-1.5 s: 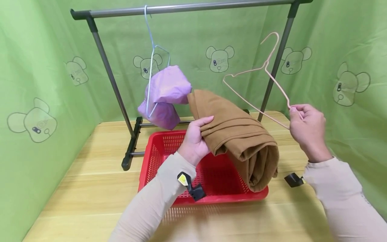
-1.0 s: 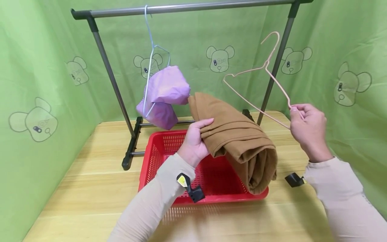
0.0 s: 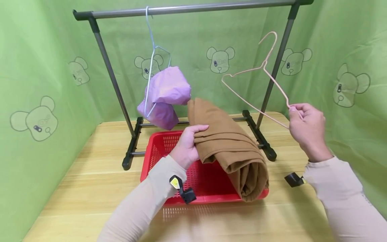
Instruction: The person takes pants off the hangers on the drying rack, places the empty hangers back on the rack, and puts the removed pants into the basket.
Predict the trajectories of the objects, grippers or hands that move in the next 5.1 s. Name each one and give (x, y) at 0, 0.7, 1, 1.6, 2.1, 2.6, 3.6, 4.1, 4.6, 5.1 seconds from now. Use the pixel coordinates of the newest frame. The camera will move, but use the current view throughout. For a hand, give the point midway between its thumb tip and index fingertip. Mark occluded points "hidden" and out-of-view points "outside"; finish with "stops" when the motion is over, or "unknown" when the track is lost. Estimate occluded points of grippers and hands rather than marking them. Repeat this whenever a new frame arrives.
brown pants: (229, 144) (222, 145) (219, 145) (216, 148) (213, 151) (210, 156) (205, 158) (206, 158) stops
left hand: (219, 127) (210, 128) (205, 125) (201, 129) (197, 134) (192, 142) (186, 144) (192, 135) (197, 147) (192, 149)

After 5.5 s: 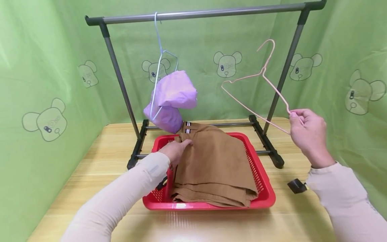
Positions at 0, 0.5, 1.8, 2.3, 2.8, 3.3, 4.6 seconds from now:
pink wire hanger: (262, 91) (263, 92) (259, 93) (258, 91) (259, 87) (264, 75) (272, 60)
left hand: (194, 151) (193, 156) (213, 171) (210, 168) (194, 167) (187, 163) (170, 135)
right hand: (298, 113) (298, 114) (294, 114) (292, 113) (292, 111) (299, 104) (310, 89)

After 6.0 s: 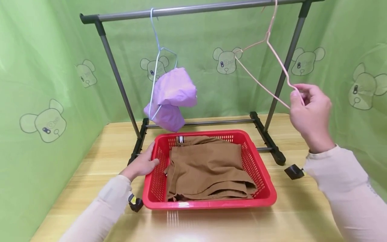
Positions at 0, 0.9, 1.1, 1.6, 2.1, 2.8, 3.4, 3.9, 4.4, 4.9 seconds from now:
purple pants: (171, 99) (171, 99) (171, 99) (171, 99) (171, 99) (171, 99) (171, 99) (173, 100) (177, 100) (179, 98)
left hand: (167, 148) (166, 148) (167, 148) (166, 147) (155, 115) (167, 91) (169, 89) (166, 87) (166, 84) (165, 80)
right hand: (300, 90) (289, 122) (282, 130) (267, 142) (260, 147) stops

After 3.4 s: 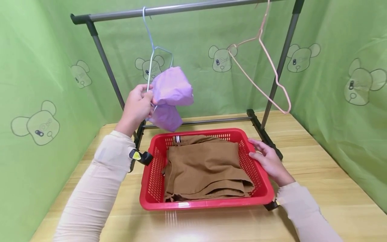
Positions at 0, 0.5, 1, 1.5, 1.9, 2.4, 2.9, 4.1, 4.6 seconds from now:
light blue wire hanger: (157, 67) (155, 68) (159, 67) (162, 63) (159, 57) (156, 56) (154, 62) (157, 67) (158, 68)
purple pants: (169, 98) (169, 99) (172, 100) (175, 97) (173, 92) (172, 92) (170, 98) (172, 104) (175, 105)
left hand: (163, 89) (160, 87) (160, 83) (159, 80) (157, 76) (153, 77) (151, 84) (151, 92) (152, 94)
right hand: (258, 144) (257, 145) (257, 144) (257, 144) (258, 145) (257, 145) (260, 141) (248, 115) (231, 112)

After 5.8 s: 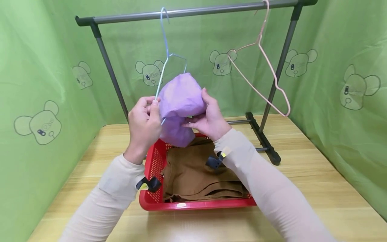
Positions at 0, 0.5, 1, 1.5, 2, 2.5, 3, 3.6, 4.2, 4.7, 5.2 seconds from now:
light blue wire hanger: (170, 73) (171, 72) (174, 75) (177, 76) (177, 80) (176, 81) (176, 82) (172, 85) (167, 94) (165, 102) (160, 103)
purple pants: (180, 109) (181, 106) (183, 111) (183, 111) (183, 108) (183, 105) (184, 100) (182, 94) (183, 90) (186, 90) (186, 88)
left hand: (168, 100) (168, 100) (170, 100) (172, 102) (173, 106) (171, 108) (169, 107) (166, 110) (164, 113) (165, 116) (161, 119)
right hand: (206, 95) (212, 103) (212, 97) (205, 106) (206, 100) (206, 97) (209, 92) (210, 87) (214, 82) (217, 81) (219, 80)

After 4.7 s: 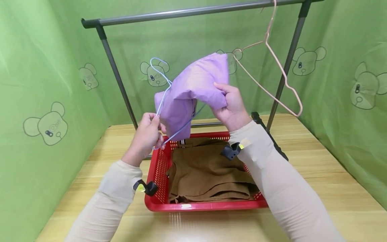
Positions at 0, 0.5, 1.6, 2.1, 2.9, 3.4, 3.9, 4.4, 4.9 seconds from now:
light blue wire hanger: (170, 102) (165, 104) (153, 96) (149, 95) (142, 90) (143, 89) (143, 90) stops
purple pants: (190, 91) (191, 88) (188, 101) (183, 107) (181, 118) (180, 125) (180, 133) (185, 142) (189, 146)
left hand: (169, 117) (166, 120) (155, 115) (151, 113) (145, 108) (146, 108) (147, 108) stops
right hand: (222, 81) (224, 80) (217, 89) (213, 94) (211, 105) (209, 111) (209, 119) (218, 127) (229, 129)

